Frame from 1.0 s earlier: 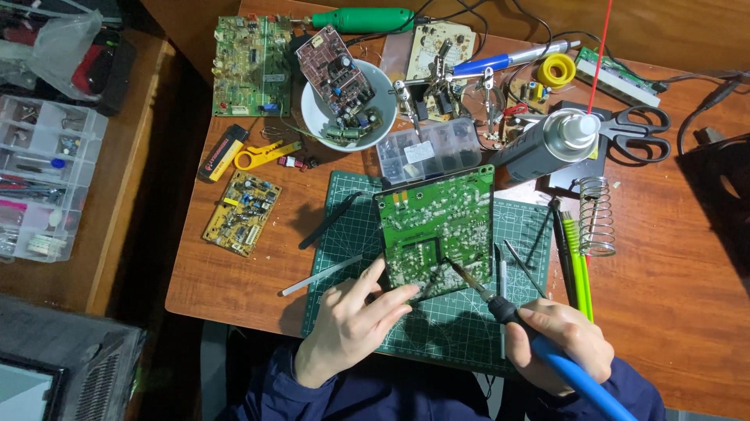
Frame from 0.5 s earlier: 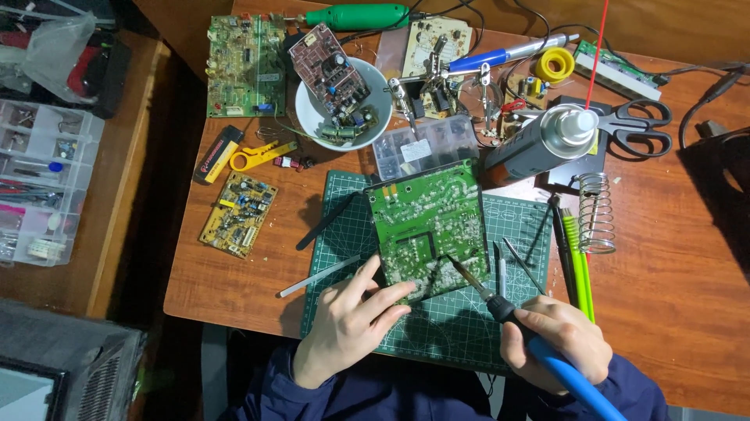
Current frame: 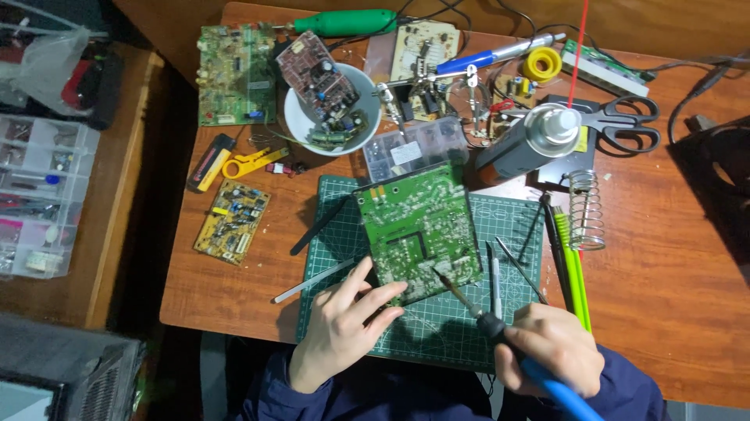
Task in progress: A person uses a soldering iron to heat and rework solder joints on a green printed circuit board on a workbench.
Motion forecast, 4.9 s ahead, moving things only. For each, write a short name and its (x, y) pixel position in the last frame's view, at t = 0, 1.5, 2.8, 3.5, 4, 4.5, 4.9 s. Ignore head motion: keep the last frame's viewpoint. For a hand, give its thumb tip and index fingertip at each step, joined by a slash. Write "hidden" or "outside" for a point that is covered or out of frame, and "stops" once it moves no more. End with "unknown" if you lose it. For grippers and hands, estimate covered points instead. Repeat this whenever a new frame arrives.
blue-handled soldering iron: (519, 354) (528, 342) (537, 334) (535, 329) stops
right hand: (501, 340)/(506, 331) (501, 318)/(506, 312) (509, 307)/(516, 305) (503, 306)/(512, 301) stops

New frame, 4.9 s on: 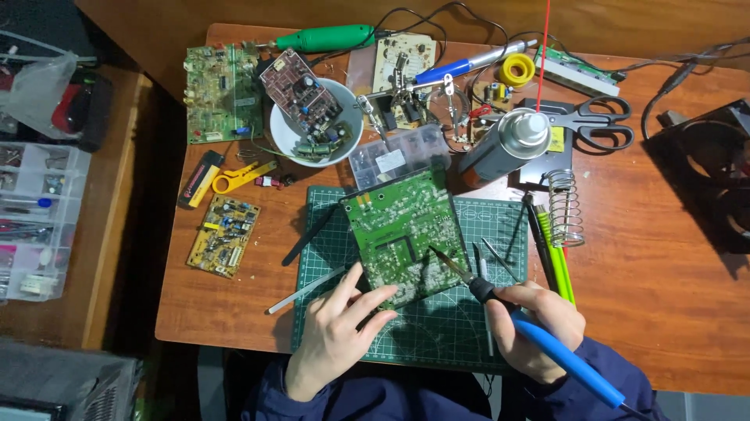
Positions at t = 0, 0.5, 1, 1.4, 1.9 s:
blue-handled soldering iron: (524, 324) (520, 327) (522, 328) (511, 330) (511, 333)

